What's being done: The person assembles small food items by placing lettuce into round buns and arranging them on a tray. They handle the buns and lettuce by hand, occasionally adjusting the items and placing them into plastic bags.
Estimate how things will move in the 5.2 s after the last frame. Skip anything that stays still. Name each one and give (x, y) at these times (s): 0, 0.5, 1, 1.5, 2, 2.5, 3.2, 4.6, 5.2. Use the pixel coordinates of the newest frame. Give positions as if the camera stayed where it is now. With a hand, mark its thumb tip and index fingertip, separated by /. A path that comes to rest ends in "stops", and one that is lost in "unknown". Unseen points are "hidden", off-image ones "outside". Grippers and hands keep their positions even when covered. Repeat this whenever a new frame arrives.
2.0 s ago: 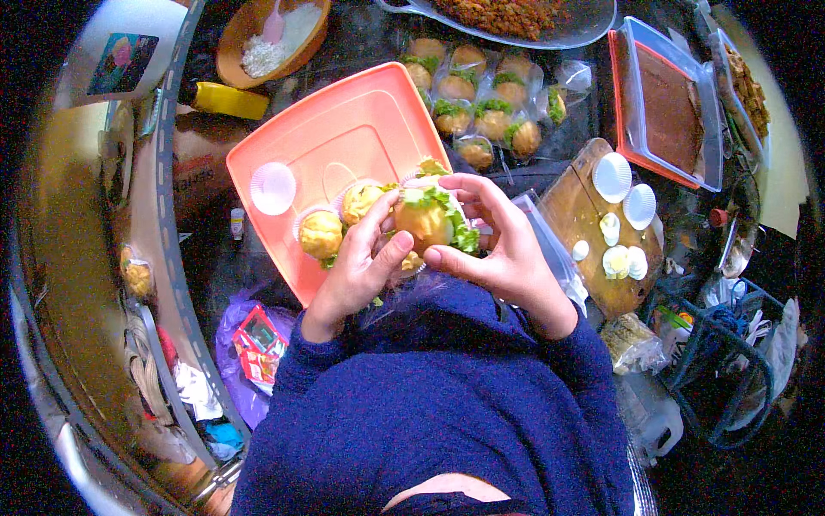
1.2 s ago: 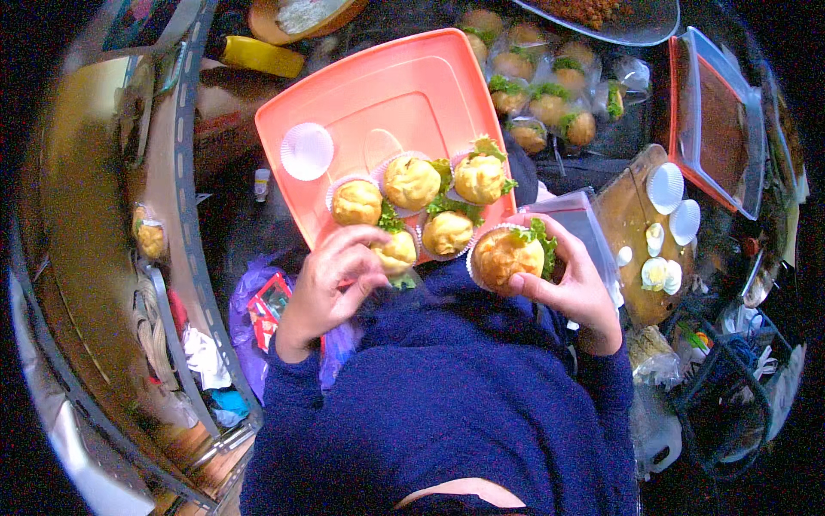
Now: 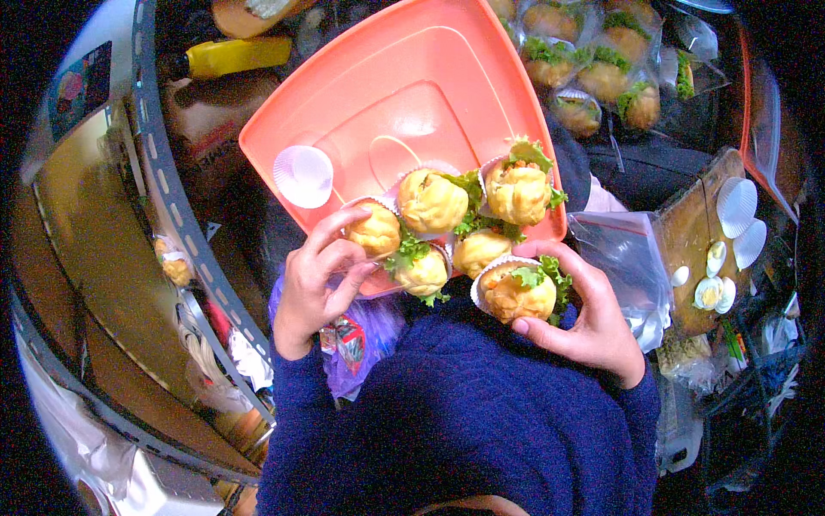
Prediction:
round bun with lettuce in paper cup: (520, 290) (519, 291) (519, 292) (534, 271) (533, 269) (535, 269) (583, 264) (574, 236) (579, 241)
small clear plastic bag: (384, 286) (397, 294) (391, 292) (432, 306) (489, 308) (488, 284) (535, 273) (567, 263) (584, 254)
left hand: (373, 269)/(359, 261) (383, 278)/(373, 270) (373, 281)/(364, 275) (406, 306)/(401, 298) (476, 307)/(470, 288) (500, 321)/(514, 263) (529, 310)/(513, 289) (559, 337)/(573, 156) (492, 314)/(569, 148)

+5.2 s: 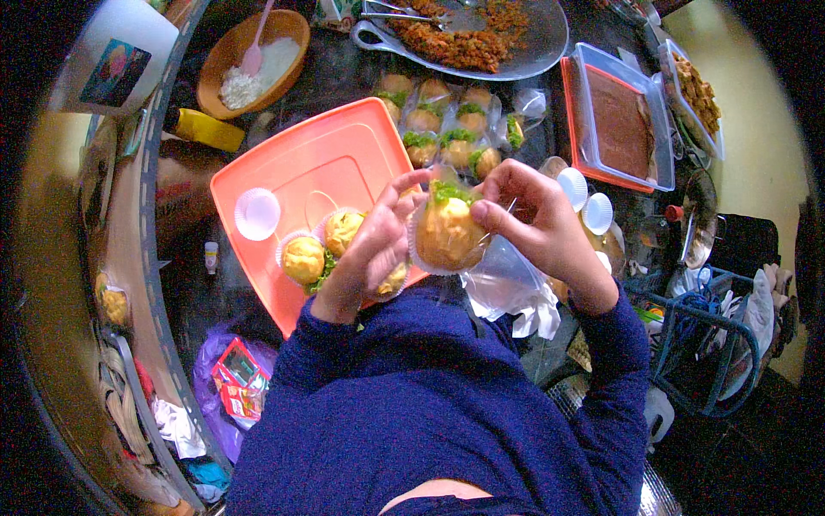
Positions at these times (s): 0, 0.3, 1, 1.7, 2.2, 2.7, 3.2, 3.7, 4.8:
round bun with lettuce in paper cup: (449, 231) (444, 225) (432, 238) (538, 115) (537, 122) (536, 130) stops
small clear plastic bag: (449, 222) (448, 220) (436, 232) (538, 109) (534, 118) stops
stack of clear plastic bags: (505, 271) (505, 271) (505, 271) (505, 271) (505, 271) (505, 274) (529, 276) (520, 278) (538, 286)
left hand: (396, 225)/(427, 170) (400, 253)/(433, 193) (415, 258)/(440, 191) (396, 256)/(404, 220) (414, 284)/(418, 264) (480, 266)/(485, 213) (491, 279)/(502, 262) (497, 309)/(486, 312) (456, 257)/(465, 248)
right hand: (472, 214)/(485, 203) (471, 217)/(489, 208) (465, 241)/(475, 227) (549, 110)/(553, 101) (517, 165)/(521, 145) (509, 266)/(521, 257) (554, 257)/(558, 245) (546, 251)/(543, 237) (570, 279)/(574, 263)

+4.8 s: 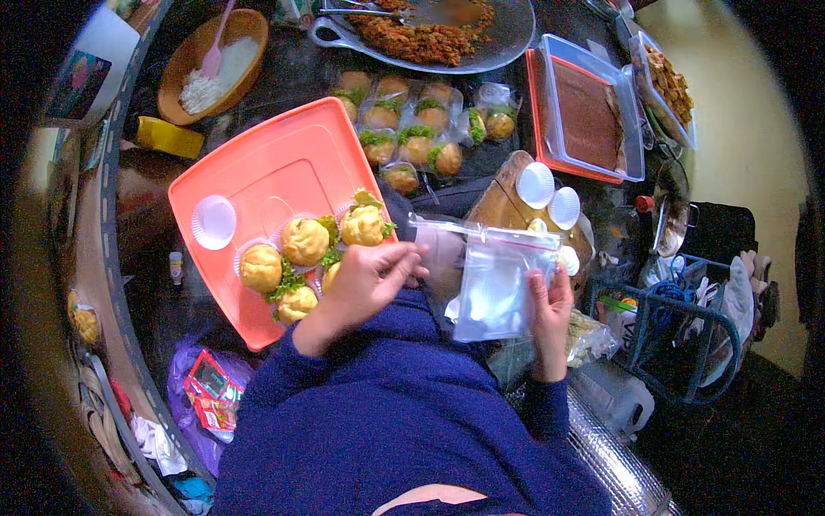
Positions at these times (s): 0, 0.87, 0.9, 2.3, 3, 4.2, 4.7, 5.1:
stack of clear plastic bags: (503, 284) (474, 305) stops
small clear plastic bag: (441, 255) (410, 337) (412, 338) (406, 284) (405, 291) (430, 355) (432, 351) (434, 345)
left hand: (414, 259)/(424, 249) (427, 305)/(426, 297) (426, 308)/(423, 300) (398, 286)/(389, 278) (396, 285)/(389, 271) (405, 368)/(399, 355) (405, 367)/(398, 351) (404, 361)/(399, 346)
right hand: (536, 275)/(540, 258) (448, 310)/(454, 265) (446, 309)/(454, 263) (415, 287)/(419, 269) (411, 305)/(415, 280) (373, 243)/(392, 206) (366, 247)/(385, 206) (372, 232)/(393, 189)

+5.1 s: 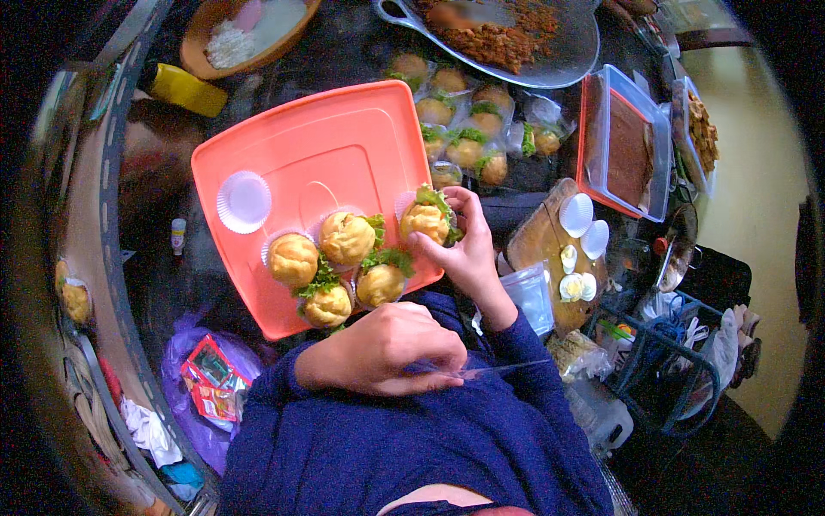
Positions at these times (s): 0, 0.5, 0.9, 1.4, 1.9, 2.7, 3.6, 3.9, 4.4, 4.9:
small clear plastic bag: (487, 372) (482, 353) (465, 322) (459, 294) (464, 306) (436, 303) (405, 257) (408, 234) (468, 244) (472, 236)
round bun with lettuce in paper cup: (425, 223) (452, 228) (473, 238) (499, 247) (493, 253) (498, 228) (450, 231) (474, 223) (509, 266) (521, 226)
left hand: (455, 383)/(453, 370) (451, 371)/(441, 358) (445, 344)/(433, 328) (443, 303)/(441, 288) (455, 296)/(451, 271) (422, 296)/(442, 273) (464, 259)/(454, 204) (417, 247)/(417, 228) (468, 221)/(464, 220) (470, 236)/(477, 207)
right hand: (415, 235)/(442, 192) (436, 252)/(458, 197) (454, 259)/(488, 202) (510, 278)/(501, 211) (507, 292)/(487, 217) (510, 245)/(500, 197) (490, 293)/(474, 184) (514, 268)/(497, 185) (517, 313)/(522, 224) (532, 261)/(545, 190)

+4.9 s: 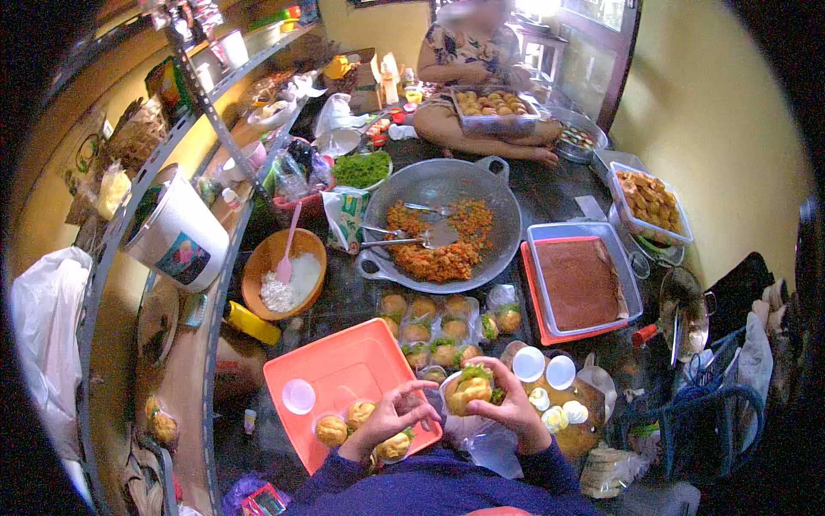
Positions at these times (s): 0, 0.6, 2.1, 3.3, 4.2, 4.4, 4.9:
small clear plastic bag: (434, 406) (444, 413) (448, 443) hidden (451, 430) (442, 421) (435, 402)
round bun with lettuce in paper cup: (470, 391) (478, 404) (737, 257) (693, 245) (695, 238) (671, 232) (462, 364)
left hand: (429, 406)/(437, 388) (435, 409)/(446, 390) (443, 445)/(440, 440) (447, 462)/(459, 452) (444, 426)/(444, 422) (435, 411)/(436, 413) (429, 395)/(424, 392)
right hand: (465, 409)/(470, 362) (476, 424)/(469, 376) (750, 267)/(744, 256) (710, 248)/(700, 236) (713, 243)/(703, 227) (684, 234)/(673, 221) (464, 362)/(462, 344)

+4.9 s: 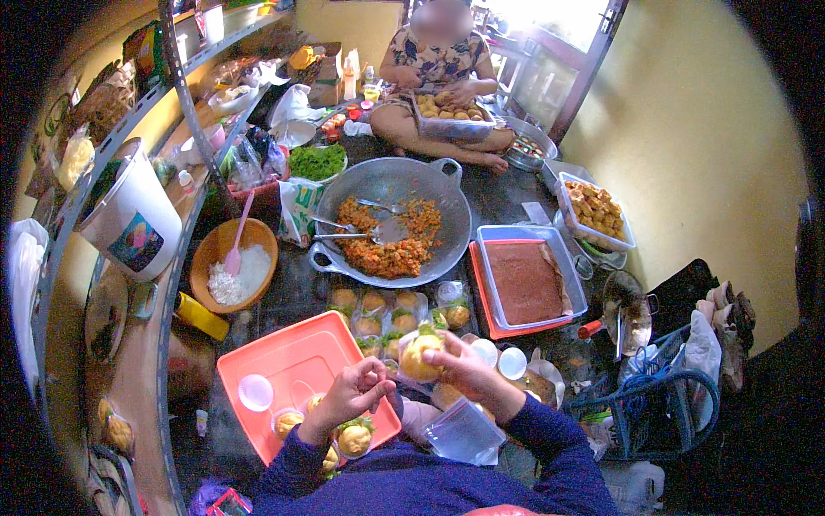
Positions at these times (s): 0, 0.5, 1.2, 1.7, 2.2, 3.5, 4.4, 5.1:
small clear plastic bag: (397, 393) (390, 388) (388, 390) (402, 410) (403, 411) (395, 389) stops
round bun with lettuce in paper cup: (421, 355) (413, 387) (412, 387) (421, 381) (421, 380) (418, 386) (417, 379) (415, 375)
left hand: (391, 386)/(385, 384) (388, 401)/(382, 397) (394, 400)/(384, 389) (393, 406)/(392, 396) (396, 404)/(402, 409) (403, 400)/(389, 389) (394, 403)/(385, 385) (392, 404)/(387, 388)
right hand: (425, 352)/(419, 336) (414, 384)/(403, 369) (406, 403)/(405, 364) (413, 402)/(411, 361) (413, 402)/(413, 359) (416, 404)/(412, 361) (413, 399)/(406, 358) (405, 398)/(404, 349)

